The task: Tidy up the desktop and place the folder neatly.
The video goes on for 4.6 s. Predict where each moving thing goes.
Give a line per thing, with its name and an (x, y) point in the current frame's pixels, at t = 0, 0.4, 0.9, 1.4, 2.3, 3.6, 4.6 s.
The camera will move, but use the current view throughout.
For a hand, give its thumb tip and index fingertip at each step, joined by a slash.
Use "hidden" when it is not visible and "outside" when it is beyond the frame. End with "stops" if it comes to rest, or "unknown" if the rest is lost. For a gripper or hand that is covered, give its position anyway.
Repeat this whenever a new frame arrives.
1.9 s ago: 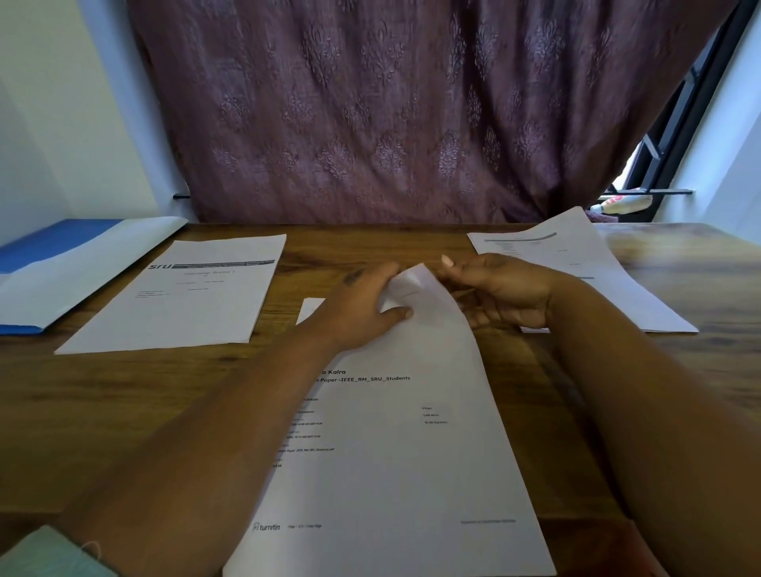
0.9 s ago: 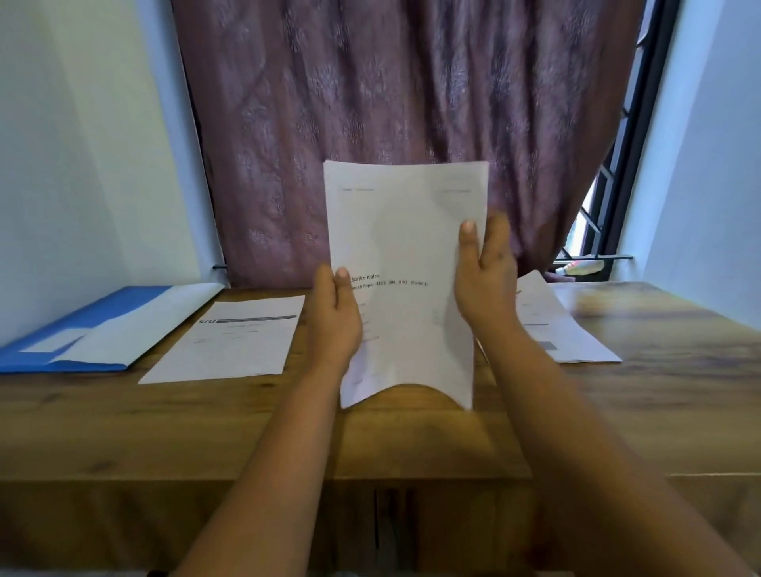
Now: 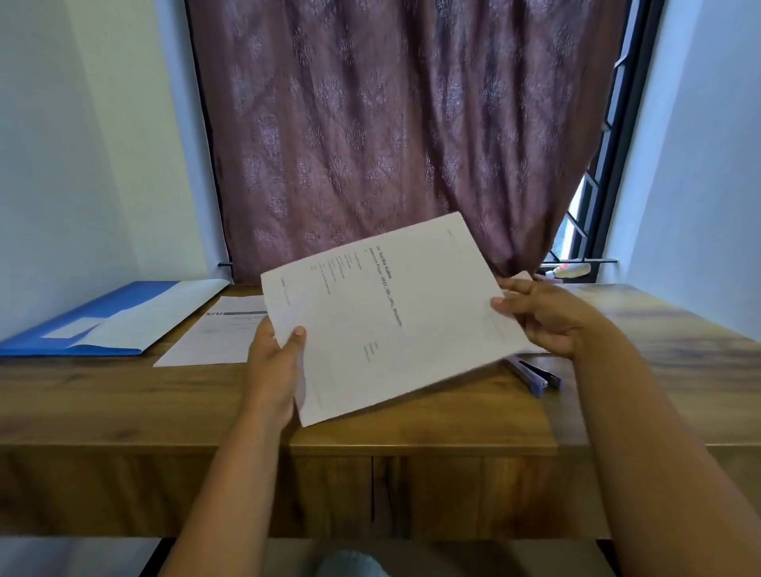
paper stack with text title page: (390, 315) (400, 308) (399, 309) (398, 351) (412, 447) (411, 446) (392, 336)
blue and silver stapler: (531, 375) (531, 375) (531, 375) (524, 369) (516, 362) (436, 316) (561, 372)
left hand: (300, 322)/(296, 306) (296, 305)/(304, 299) (313, 337)/(311, 326) (305, 366)/(285, 343) (408, 349)/(415, 357) (430, 337)/(414, 346) (334, 266)/(340, 275)
right hand: (490, 302)/(481, 287) (481, 310)/(486, 296) (468, 341)/(482, 323) (479, 356)/(476, 346) (505, 362)/(521, 366) (429, 315)/(430, 313) (440, 360)/(442, 348)

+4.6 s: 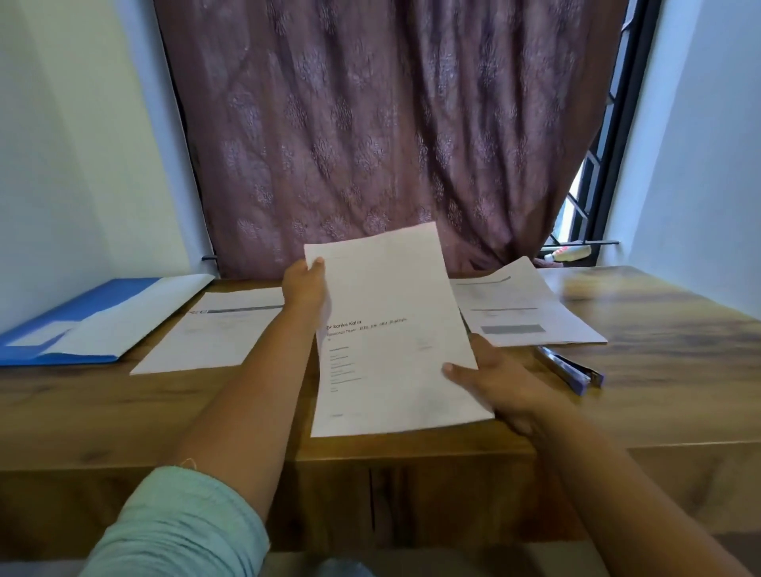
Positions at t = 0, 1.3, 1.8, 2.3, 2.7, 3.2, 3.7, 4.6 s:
paper stack with text title page: (386, 333) (377, 317) stops
paper stack with gray tables: (517, 307) (519, 303) (522, 298) (518, 309) (514, 312) (522, 313) (538, 255) (447, 298)
blue and silver stapler: (571, 369) (600, 347) (669, 356) stops
left hand: (322, 258)/(329, 267) (494, 327)/(471, 308) (483, 313)/(464, 307) (477, 323)/(465, 302) (479, 335)/(458, 312) (481, 335)/(469, 317) (467, 249)/(453, 247) (378, 311)/(372, 297)
right hand: (439, 359)/(441, 345) (600, 351)/(602, 349) (547, 318)/(575, 322) (551, 330)/(574, 327) (535, 322)/(576, 320) (563, 318)/(575, 322) (591, 284)/(589, 273) (503, 317)/(504, 311)

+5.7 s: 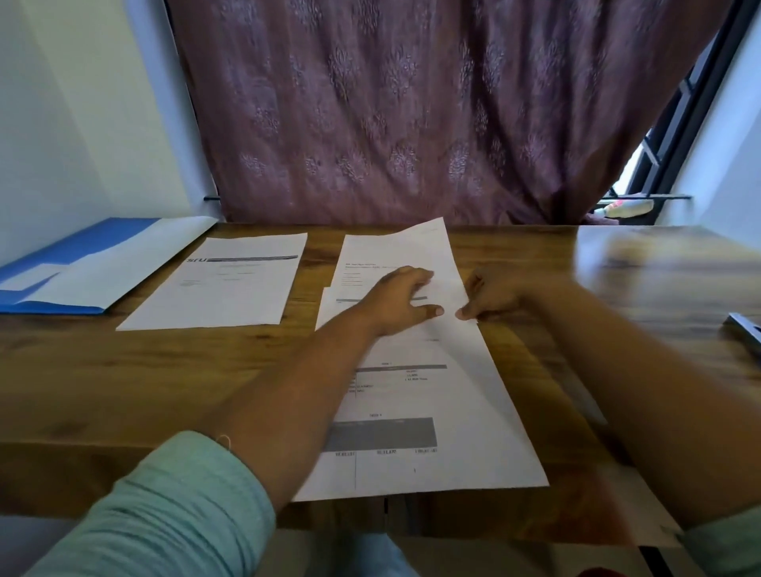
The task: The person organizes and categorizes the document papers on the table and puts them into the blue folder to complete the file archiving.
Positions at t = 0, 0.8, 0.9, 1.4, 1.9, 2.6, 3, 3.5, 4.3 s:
left hand: (443, 308)/(428, 272) (429, 298)/(423, 290) (424, 305)/(420, 297) (430, 303)/(425, 250) (420, 304)/(412, 296) (425, 304)/(414, 294) (425, 303)/(422, 255) (422, 308)/(410, 292) (423, 301)/(411, 281)
right hand: (453, 309)/(465, 296) (456, 243)/(448, 264) (461, 253)/(459, 267) (442, 277)/(445, 276) (444, 288)/(452, 274) (461, 244)/(459, 262) (447, 276)/(453, 268) (456, 264)/(461, 264) (455, 244)/(453, 248)

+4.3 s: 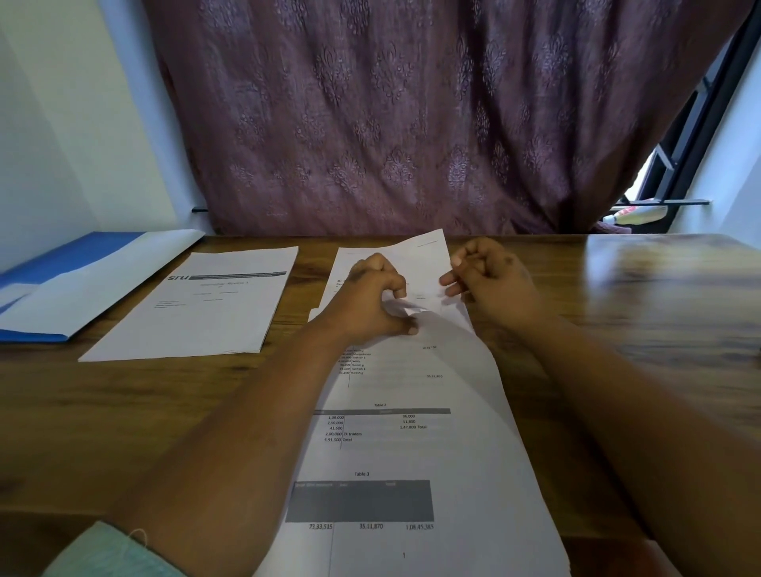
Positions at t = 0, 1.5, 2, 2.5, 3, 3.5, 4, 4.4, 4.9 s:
left hand: (420, 325)/(406, 302) (418, 323)/(409, 294) (416, 326)/(415, 279) (415, 323)/(399, 312) (416, 326)/(409, 273) (417, 324)/(401, 312) (413, 326)/(408, 284) (415, 326)/(401, 313) (415, 327)/(416, 281)
right hand: (454, 261)/(453, 266) (451, 311)/(451, 287) (447, 282)/(436, 279) (446, 296)/(457, 293) (441, 288)/(444, 290) (441, 305)/(454, 294) (441, 285)/(449, 291) (453, 289)/(463, 297) (438, 275)/(438, 283)

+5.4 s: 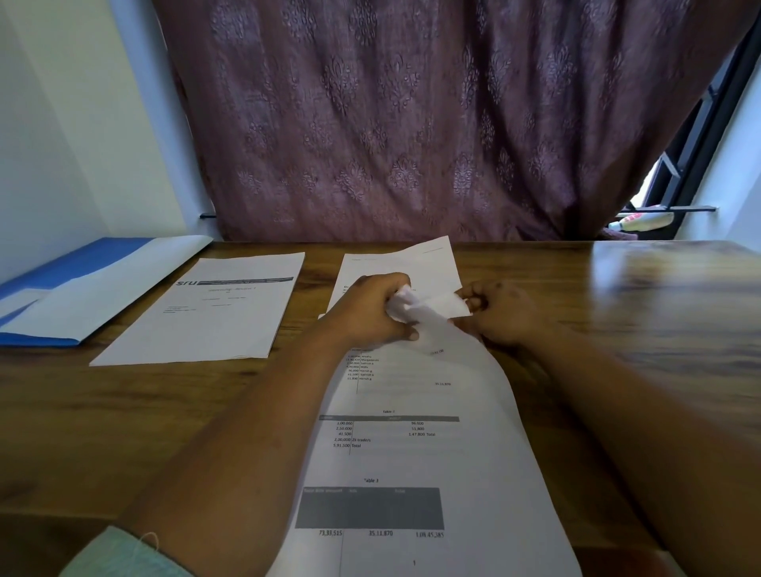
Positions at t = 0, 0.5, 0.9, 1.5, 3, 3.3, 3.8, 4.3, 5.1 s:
paper stack with gray tables: (409, 426) (409, 424) (421, 384) (465, 229) (468, 323) (475, 308) (472, 315) (468, 368) (562, 469)
blue and silver stapler: hidden hidden outside outside outside outside outside outside (754, 322)
left hand: (420, 329)/(409, 305) (415, 294)/(412, 304) (378, 264)/(337, 255) (316, 142)/(333, 144) (353, 325)/(344, 300) (340, 302)/(315, 283) (313, 345)/(304, 312) (333, 369)/(299, 332) (544, 321)/(533, 332)
right hand: (446, 321)/(454, 301) (447, 284)/(428, 301) (465, 282)/(467, 283) (599, 110)/(593, 113) (612, 308)/(594, 308) (628, 317)/(636, 284) (609, 355)/(622, 337) (622, 370)/(601, 355) (755, 361)/outside

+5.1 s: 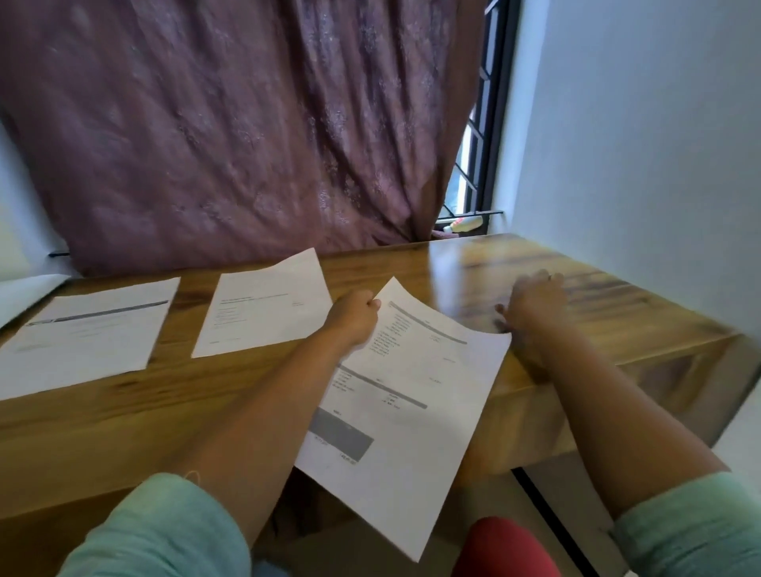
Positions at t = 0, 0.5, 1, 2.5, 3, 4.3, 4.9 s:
paper stack with gray tables: (402, 399) (410, 391) (406, 391) (399, 377) (396, 276) (394, 274) (360, 282)
blue and silver stapler: (491, 276) (463, 255) (428, 263) hidden hidden (536, 315) hidden
left hand: (376, 297)/(373, 308) (385, 294)/(381, 313) (390, 293)/(394, 277) (374, 288)/(380, 293) (362, 271)/(360, 272) (390, 312)/(378, 288) (13, 372)/(2, 342)
right hand: (500, 301)/(520, 293) (463, 246)/(458, 245) (430, 256)/(426, 260) (504, 286)/(521, 282) (457, 284)/(456, 268) (418, 292)/(425, 279) (155, 328)/(146, 325)

